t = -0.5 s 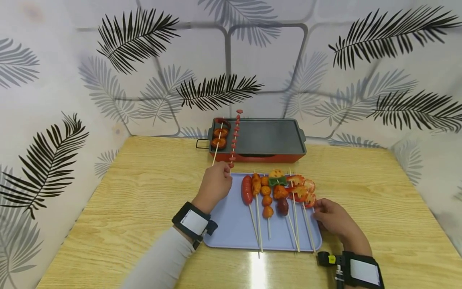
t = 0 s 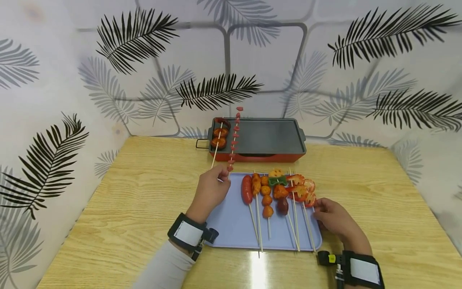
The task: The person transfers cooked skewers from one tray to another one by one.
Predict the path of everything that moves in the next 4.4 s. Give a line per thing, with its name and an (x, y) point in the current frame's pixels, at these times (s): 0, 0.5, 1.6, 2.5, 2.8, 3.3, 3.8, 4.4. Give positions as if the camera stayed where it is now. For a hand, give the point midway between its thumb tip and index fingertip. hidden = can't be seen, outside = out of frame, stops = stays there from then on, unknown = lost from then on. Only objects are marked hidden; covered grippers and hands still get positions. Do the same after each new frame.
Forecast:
thin skewer of small red meat pieces: (235, 139) (239, 150) (230, 186) (234, 203) stops
left hand: (230, 176) (231, 187) (223, 220) (228, 231) (235, 231) (233, 227) (233, 209) (234, 204)

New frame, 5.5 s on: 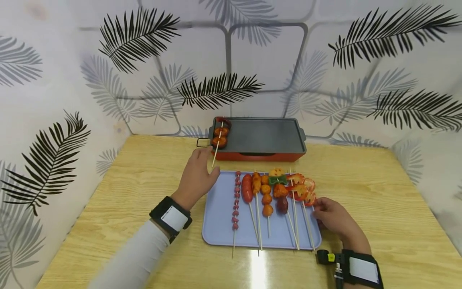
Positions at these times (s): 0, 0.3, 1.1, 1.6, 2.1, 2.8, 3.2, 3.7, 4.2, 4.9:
skewer with two brown mushrooms and a curved dark red piece: (221, 132) (221, 132) (222, 131) (221, 131) (219, 129) (222, 126) (217, 128) (218, 138) (218, 160) (222, 183)
left hand: (217, 156) (218, 149) (215, 158) (217, 160) (212, 159) (218, 157) (214, 162) (214, 172) (215, 192) (219, 215)

